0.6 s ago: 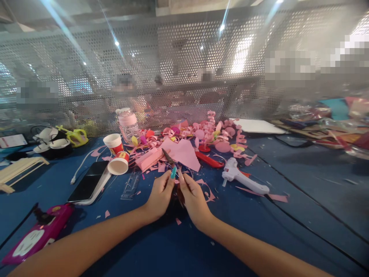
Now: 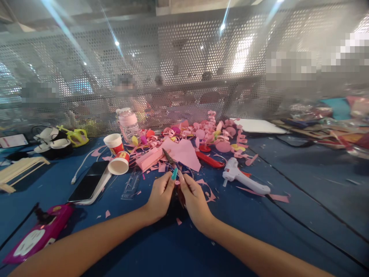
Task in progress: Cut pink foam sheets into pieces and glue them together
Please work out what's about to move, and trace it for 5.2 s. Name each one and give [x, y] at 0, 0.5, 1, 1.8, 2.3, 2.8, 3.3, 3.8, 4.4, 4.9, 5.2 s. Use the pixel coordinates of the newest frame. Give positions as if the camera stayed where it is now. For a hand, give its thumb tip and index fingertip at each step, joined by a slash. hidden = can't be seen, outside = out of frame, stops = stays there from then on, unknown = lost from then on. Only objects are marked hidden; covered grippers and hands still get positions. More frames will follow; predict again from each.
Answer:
small rolled pink foam piece: [177, 182] [177, 184] [177, 187] [178, 185] [177, 183] [177, 184] [177, 187] [178, 184] [176, 178] [174, 174] [157, 150]
left hand: [175, 176]/[177, 184] [175, 179]/[174, 190] [174, 180]/[177, 191] [174, 180]/[174, 189] [173, 178]/[174, 186] [172, 179]/[173, 188] [173, 183]/[177, 189] [177, 186]/[176, 169] [177, 179]/[178, 172] [175, 174]/[177, 175] [158, 151]/[158, 149]
right hand: [179, 177]/[178, 186] [178, 178]/[177, 187] [178, 181]/[178, 192] [181, 180]/[183, 193] [180, 179]/[181, 190] [177, 178]/[177, 186] [180, 181]/[178, 193] [183, 182]/[185, 193] [193, 167]/[190, 178] [190, 169]/[184, 181] [190, 168]/[190, 174]

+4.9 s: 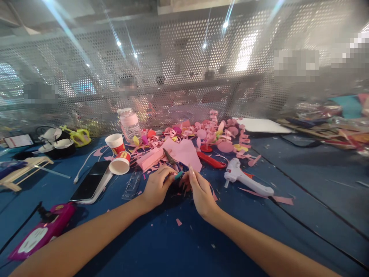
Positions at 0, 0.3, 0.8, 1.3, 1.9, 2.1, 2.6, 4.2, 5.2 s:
rectangular pink foam piece: [152, 158] [152, 158] [152, 158] [153, 167] [156, 166] [156, 166] [156, 166] [172, 181] [166, 168]
small rolled pink foam piece: [175, 175] [157, 151] hidden hidden hidden hidden hidden hidden hidden
left hand: [175, 175]/[177, 175] [158, 152]/[158, 149] [143, 148]/[145, 147] [155, 156]/[156, 155] [141, 154]/[144, 153] [142, 154]/[143, 152] [149, 149]/[146, 146] [171, 175]/[174, 165] [167, 175]/[166, 166]
right hand: [190, 170]/[185, 181] [191, 169]/[190, 175] [189, 171]/[188, 178] [184, 179]/[180, 173] [180, 183]/[178, 179] [180, 186]/[177, 183] [179, 188]/[177, 183] [182, 175]/[182, 175] [187, 170]/[188, 169]

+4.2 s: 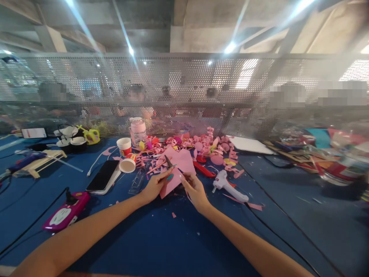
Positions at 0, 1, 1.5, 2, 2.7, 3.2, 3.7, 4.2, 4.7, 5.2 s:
blue-handled scissors: [171, 165] [171, 165] [171, 177] [178, 172] [188, 167] [188, 172] stops
rectangular pink foam piece: [171, 182] [167, 171] [162, 168] [150, 154] [158, 142] [164, 150] [167, 156] stops
left hand: [172, 177]/[175, 169] [169, 177]/[169, 170] [166, 172]/[166, 167] [153, 159]/[154, 153] [162, 148]/[159, 138] [167, 155]/[163, 144] [173, 160]/[171, 149] [175, 161]/[173, 151] stops
right hand: [181, 177]/[180, 178] [185, 174]/[186, 174] [173, 182]/[177, 172] [177, 175]/[177, 176] [194, 181]/[180, 176] [182, 176]/[179, 182] stops

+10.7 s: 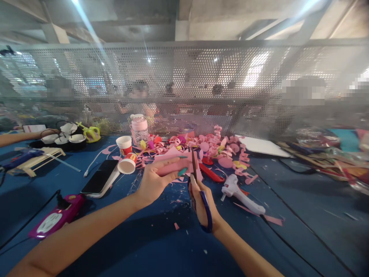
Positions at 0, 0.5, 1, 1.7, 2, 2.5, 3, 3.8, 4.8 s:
rectangular pink foam piece: [174, 165] [173, 164] [169, 159] [165, 163] [167, 169] stops
left hand: [182, 171]/[181, 160] [181, 171]/[179, 159] [177, 165]/[174, 153] [170, 165]/[170, 156] [171, 171]/[171, 156] [170, 179]/[176, 169] [114, 169]/[102, 161] [117, 167]/[108, 154] [176, 185]/[177, 167]
right hand: [191, 179]/[187, 190] [191, 182]/[189, 195] [196, 177]/[196, 193] [198, 181]/[203, 184] [197, 182]/[207, 178] [192, 180]/[200, 180] [190, 187]/[199, 182] [182, 186]/[192, 178] [190, 180]/[186, 181]

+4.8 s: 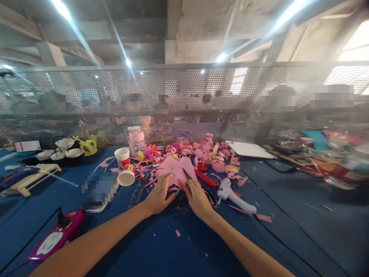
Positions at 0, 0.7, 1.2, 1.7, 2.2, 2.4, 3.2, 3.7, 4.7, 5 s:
narrow pink foam strip: hidden hidden [189, 183] [189, 181] [186, 184] [185, 185] [184, 183] [181, 179] [182, 180] [184, 181]
left hand: [174, 193]/[174, 175] [185, 188]/[192, 180] [186, 186]/[186, 187] [186, 185]/[188, 179] [186, 187]/[190, 175] [188, 187]/[188, 171] [186, 186]/[186, 168] [181, 177]/[182, 168] [185, 179]/[181, 167] [186, 183]/[182, 174]
right hand: [187, 187]/[184, 188] [187, 190]/[182, 185] [190, 191]/[188, 185] [191, 189]/[194, 181] [188, 187]/[184, 182] [187, 184]/[185, 182] [188, 184]/[187, 180] [190, 182]/[188, 177] stops

